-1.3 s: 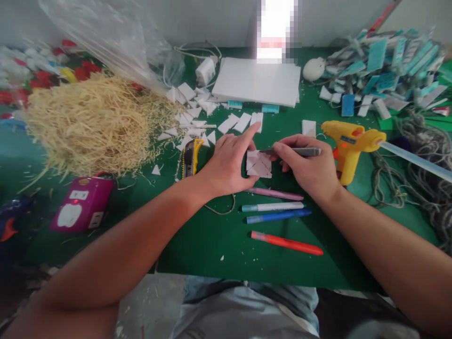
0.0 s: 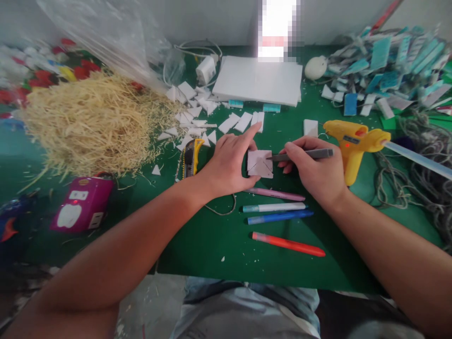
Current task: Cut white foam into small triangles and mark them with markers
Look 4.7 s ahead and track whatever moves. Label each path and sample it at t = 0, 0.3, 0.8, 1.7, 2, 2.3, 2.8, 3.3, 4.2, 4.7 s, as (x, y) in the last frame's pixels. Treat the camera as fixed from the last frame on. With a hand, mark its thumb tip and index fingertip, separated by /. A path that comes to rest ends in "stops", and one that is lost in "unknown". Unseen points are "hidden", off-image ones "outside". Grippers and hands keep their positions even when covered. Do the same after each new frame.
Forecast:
gray marker: (301, 155) (302, 152) (300, 153) (294, 153) (292, 152) (290, 151) (288, 151) (289, 151) (292, 156) (288, 157)
right hand: (279, 144)/(284, 157) (283, 141)/(284, 151) (279, 143)/(282, 153) (278, 146)/(277, 149) (277, 145)/(277, 149) (277, 146)/(275, 148) (275, 144)/(273, 149) (275, 145)/(274, 150) (280, 145)/(277, 154) (275, 149)/(273, 156)

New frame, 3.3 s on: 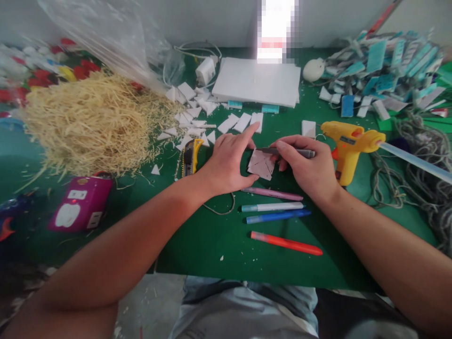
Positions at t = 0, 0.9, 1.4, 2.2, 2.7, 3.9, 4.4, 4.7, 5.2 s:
gray marker: (287, 152) (290, 156) (286, 157) (285, 159) (293, 153) (300, 156) (296, 155) (297, 155) (305, 156)
right hand: (274, 145)/(273, 150) (279, 146)/(275, 155) (274, 149)/(271, 156) (274, 150)/(271, 158) (284, 142)/(278, 151) (286, 142)/(283, 155) (285, 145)/(281, 155) (283, 144)/(282, 155) (294, 142)/(291, 158)

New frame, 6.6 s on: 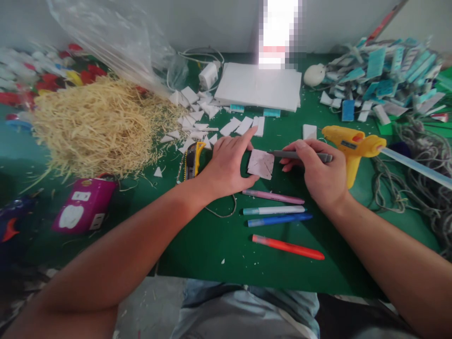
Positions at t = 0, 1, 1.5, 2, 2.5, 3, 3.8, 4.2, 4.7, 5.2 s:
gray marker: (301, 155) (317, 165) (303, 178) (311, 172) (308, 171) (289, 179) (200, 174) (200, 181) stops
translucent marker cap: hidden (236, 174) (250, 172) (257, 171) (261, 169) (249, 176) (218, 173) hidden hidden hidden
notched white foam piece: (262, 165) (266, 162) (266, 162) (266, 162) (266, 162) (266, 162) (266, 162) (273, 160) (277, 164) (275, 165)
white foam triangle: (254, 162) (258, 159) (258, 159) (258, 159) (258, 159) (258, 159) (258, 159) (266, 157) (273, 156) (272, 157)
yellow utility knife: (192, 164) (200, 158) (192, 175) stops
left hand: (252, 173)/(260, 129) (224, 179)/(225, 180) (240, 174)/(246, 174) (260, 172)/(255, 174) (273, 174)/(260, 168) (266, 181)/(268, 180) (185, 173)/(182, 170) (249, 167)/(255, 142) (259, 164)/(276, 152) (253, 163)/(275, 155)
right hand: (288, 140)/(287, 153) (309, 142)/(295, 161) (288, 165)/(280, 176) (295, 159)/(286, 169) (296, 165)/(287, 165) (290, 177)/(274, 169) (266, 179)/(264, 145) (273, 173)/(273, 134) (269, 174)/(274, 136) (269, 175)/(270, 141)

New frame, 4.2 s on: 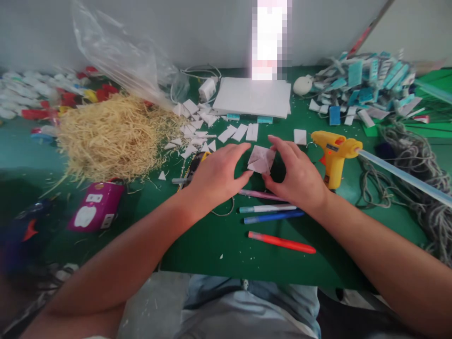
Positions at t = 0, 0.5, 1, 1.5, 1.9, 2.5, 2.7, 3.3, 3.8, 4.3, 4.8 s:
notched white foam piece: (262, 161) (264, 164) (264, 165) (260, 166) (260, 166) (259, 166) (259, 165) (234, 152) (233, 164) (232, 168) (232, 168)
white foam triangle: (256, 158) (260, 157) (259, 158) (256, 157) (268, 166) (286, 156) (283, 159) (282, 160) (279, 160) (281, 163) (281, 163)
left hand: (244, 169)/(249, 146) (251, 165)/(266, 154) (247, 164)/(266, 157) (244, 162)/(250, 145) (263, 171)/(260, 154) (252, 173)/(261, 150) (243, 174)/(260, 150) (222, 153)/(229, 132) (235, 170)/(241, 147) (212, 145)/(220, 124) (219, 133)/(226, 115)
right hand: (267, 174)/(264, 139) (262, 175)/(265, 141) (262, 176)/(262, 145) (257, 180)/(266, 140) (258, 173)/(259, 152) (285, 165)/(273, 146) (284, 170)/(270, 147) (281, 169)/(271, 147) (278, 169)/(268, 149) stops

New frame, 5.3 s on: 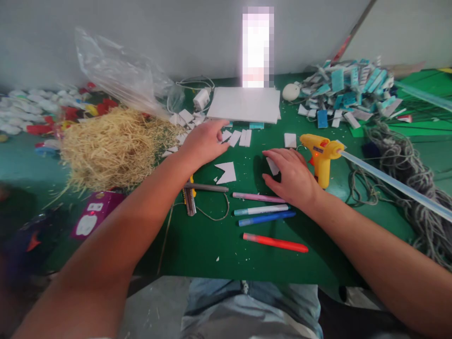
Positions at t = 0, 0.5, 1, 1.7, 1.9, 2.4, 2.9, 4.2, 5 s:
white foam rectangle with blue back: (225, 137) (224, 138) (228, 137) (230, 135) (230, 135) (235, 134) (239, 149) (244, 174) (244, 174)
white foam rectangle: (234, 138) (234, 138) (234, 138) (240, 135) (240, 135) (243, 133) (246, 147) (253, 171) (253, 171)
white foam rectangle with seam: (245, 138) (245, 138) (245, 138) (245, 138) (245, 138) (251, 134) (255, 146) (263, 168) (263, 168)
left hand: (222, 144)/(228, 124) (218, 147)/(229, 127) (225, 145)/(232, 127) (227, 142)/(235, 126) (228, 142)/(239, 129) (231, 142)/(241, 128) (238, 157)/(246, 141) (227, 178)/(230, 157) (228, 173)/(235, 159)
right hand: (267, 172)/(259, 156) (266, 172)/(258, 155) (266, 171)/(258, 155) (264, 166)/(257, 147) (261, 169)/(252, 147) (250, 148)/(243, 136) (254, 165)/(247, 156) (282, 171)/(268, 154) (276, 175)/(267, 165)

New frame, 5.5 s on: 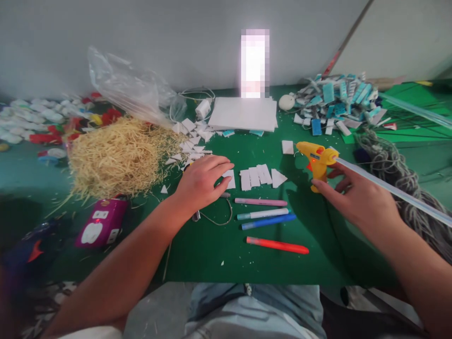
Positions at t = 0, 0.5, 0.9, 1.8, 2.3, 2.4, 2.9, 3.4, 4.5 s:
gray marker: hidden hidden hidden (208, 199) (206, 208) stops
translucent marker cap: hidden hidden hidden (222, 202) (215, 219) stops
white foam triangle: (278, 178) (278, 178) (278, 178) (283, 173) (285, 172) (285, 172) (285, 172) (285, 172) hidden
white foam rectangle with blue back: (245, 179) (245, 179) (245, 179) (245, 179) (245, 179) (245, 179) (245, 179) (241, 166) hidden
yellow hot glue gun: (318, 160) (340, 160) stops
pink marker: (261, 202) (261, 202) (261, 202) (261, 202) (262, 202) (262, 202) (262, 214) stops
left hand: (229, 173)/(233, 167) (229, 175)/(233, 167) (229, 183)/(232, 165) (217, 198)/(211, 198) (226, 190)/(229, 171) (227, 189)/(229, 170) (222, 186)/(228, 161) (242, 172)/(240, 148) (252, 186)/(257, 165)
right hand: (312, 175)/(326, 179) (325, 178)/(345, 184) (355, 200)/(362, 209) (282, 178)/(274, 163) (264, 207)/(257, 199) (262, 210)/(254, 206) (263, 220)/(253, 217) (262, 216)/(255, 214) (267, 183)/(255, 163)

